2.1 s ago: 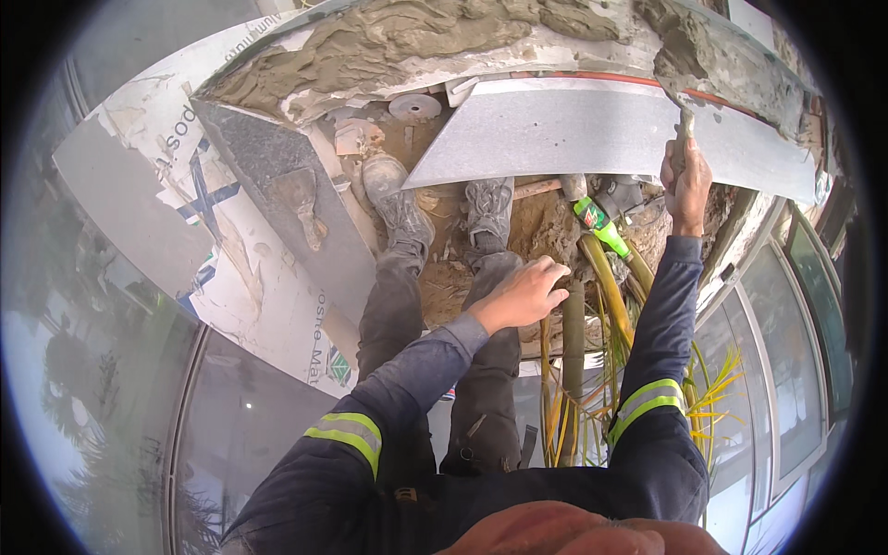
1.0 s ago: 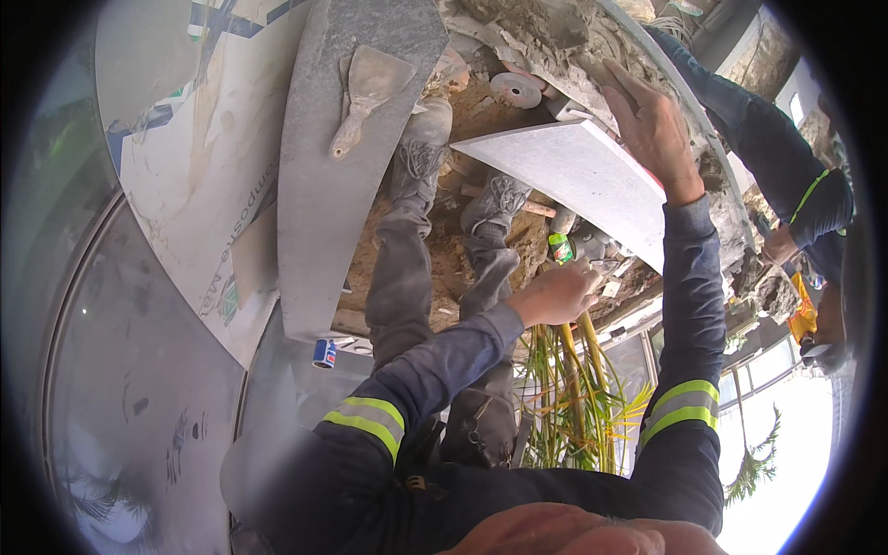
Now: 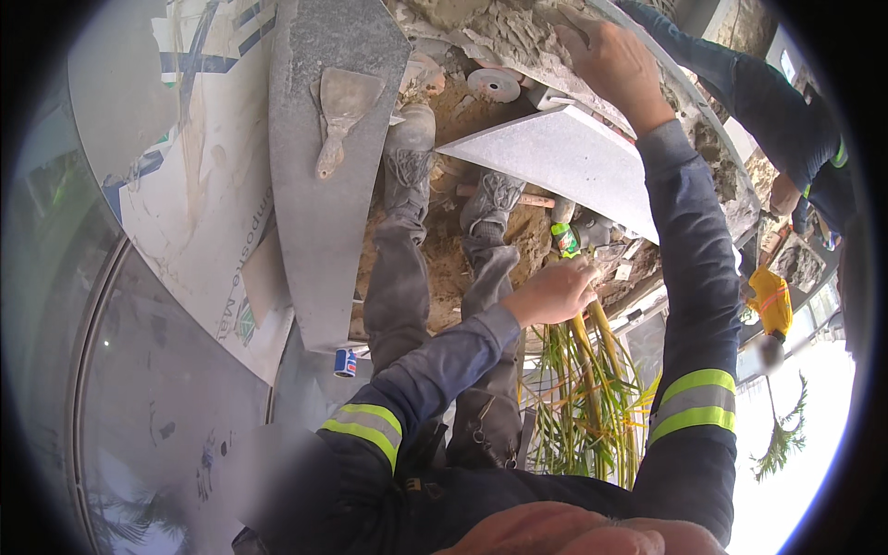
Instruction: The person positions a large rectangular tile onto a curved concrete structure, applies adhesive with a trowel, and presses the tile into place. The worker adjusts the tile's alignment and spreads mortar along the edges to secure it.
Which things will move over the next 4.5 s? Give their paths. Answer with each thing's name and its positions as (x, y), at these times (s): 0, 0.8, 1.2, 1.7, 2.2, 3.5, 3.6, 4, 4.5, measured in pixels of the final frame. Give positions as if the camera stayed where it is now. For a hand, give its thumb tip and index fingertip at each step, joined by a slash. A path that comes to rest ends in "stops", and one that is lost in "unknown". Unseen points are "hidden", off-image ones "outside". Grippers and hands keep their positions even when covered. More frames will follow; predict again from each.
mortar-covered pointed trowel: (558, 19) (591, 35) (551, 69) (590, 79) (514, 28) outside (529, 11) outside (608, 92)
left hand: (592, 296)/(592, 272) (595, 297)/(594, 276) (594, 295)/(594, 269) (597, 296)/(595, 272) (592, 298)/(591, 277) (593, 296)/(595, 273) (595, 295)/(598, 271) (589, 291)/(592, 272) (567, 277)/(568, 259)
right hand: (558, 32)/(556, 8) (607, 38)/(608, 53) (562, 91)/(556, 63) (603, 96)/(600, 79) (523, 49)/(517, 28) outside (552, 23)/(554, 16) (490, 2)/outside (613, 102)/(629, 113)

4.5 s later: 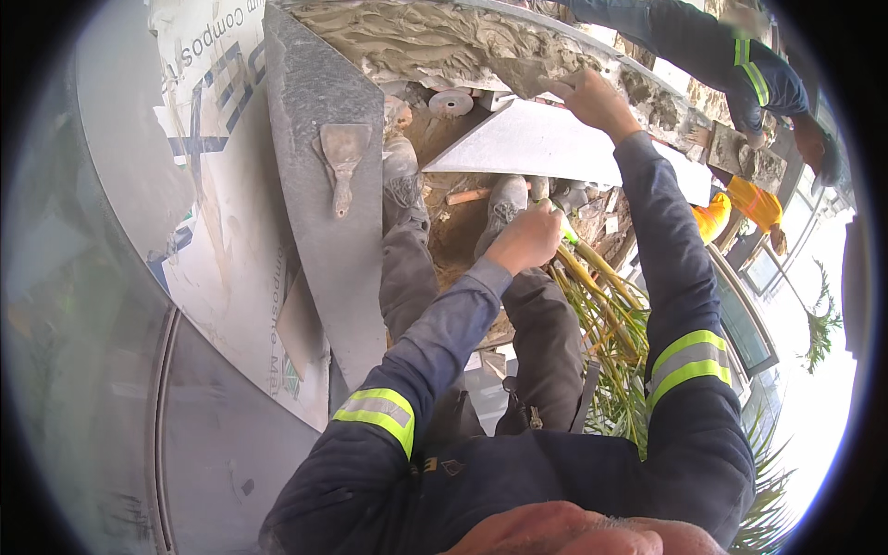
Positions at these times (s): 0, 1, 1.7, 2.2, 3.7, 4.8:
mortar-covered pointed trowel: (538, 79) (634, 129) (622, 111) (639, 147) (680, 121) (656, 116)
left hand: (559, 233)/(555, 219) (580, 141)/(593, 123) (565, 144)/(584, 125) (557, 152)/(574, 131) (562, 165)/(572, 144) (574, 184)/(584, 164)
right hand: (544, 86)/(560, 89) (646, 166)/(645, 154) (627, 137)/(636, 124) (653, 168)/(657, 160) (690, 143)/(696, 133) (673, 129)/(669, 144)

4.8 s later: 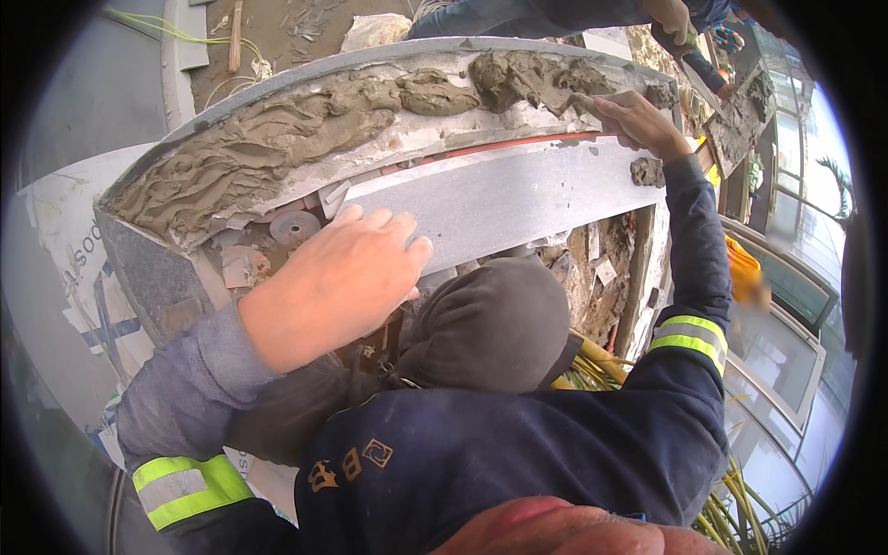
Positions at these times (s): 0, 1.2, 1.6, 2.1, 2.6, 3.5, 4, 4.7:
mortar-covered pointed trowel: (563, 96) (431, 140) (446, 148) (440, 138) (366, 138) (408, 126) (445, 93) (515, 101)
left hand: (406, 294)/(414, 250) (416, 296)/(416, 264) (410, 308)/(408, 278) (414, 317)/(406, 293) (409, 321)/(411, 309) (405, 334)/(410, 319) (410, 345)/(407, 315) (411, 340)/(406, 305)
right hand: (595, 98)/(605, 126) (481, 152)/(473, 135) (494, 167)/(484, 151) (493, 145)/(477, 125) (414, 134)/(403, 119) (461, 143)/(439, 120) (498, 109)/(473, 87) (542, 113)/(536, 98)

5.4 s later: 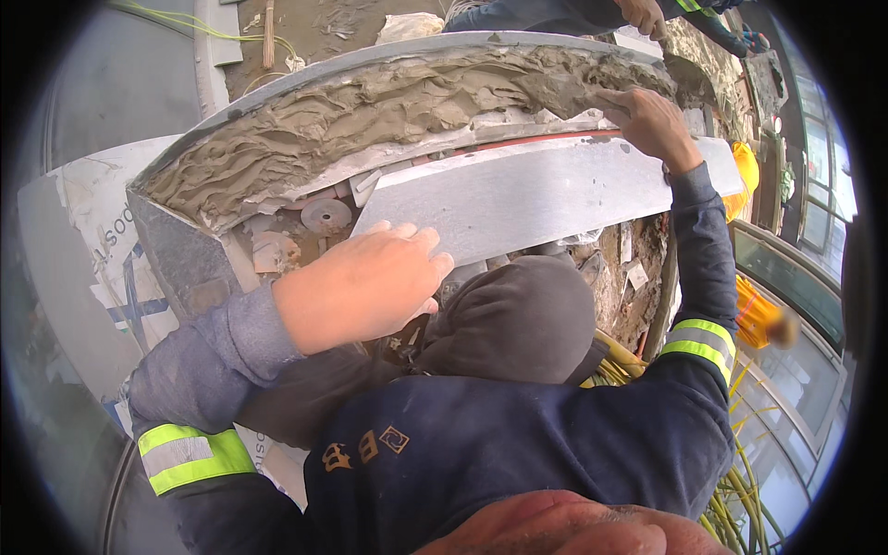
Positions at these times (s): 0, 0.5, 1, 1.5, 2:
mortar-covered pointed trowel: (577, 99) (533, 131) (552, 121) (625, 98) (621, 95)
left hand: (426, 309)/(429, 272) (438, 295)/(446, 261) (433, 299)/(431, 269) (422, 286)/(427, 248) (417, 283)/(426, 240)
right hand: (610, 106)/(600, 88) (577, 143)/(571, 136) (597, 142)/(582, 119) (656, 107)/(659, 102) (649, 97)/(654, 102)

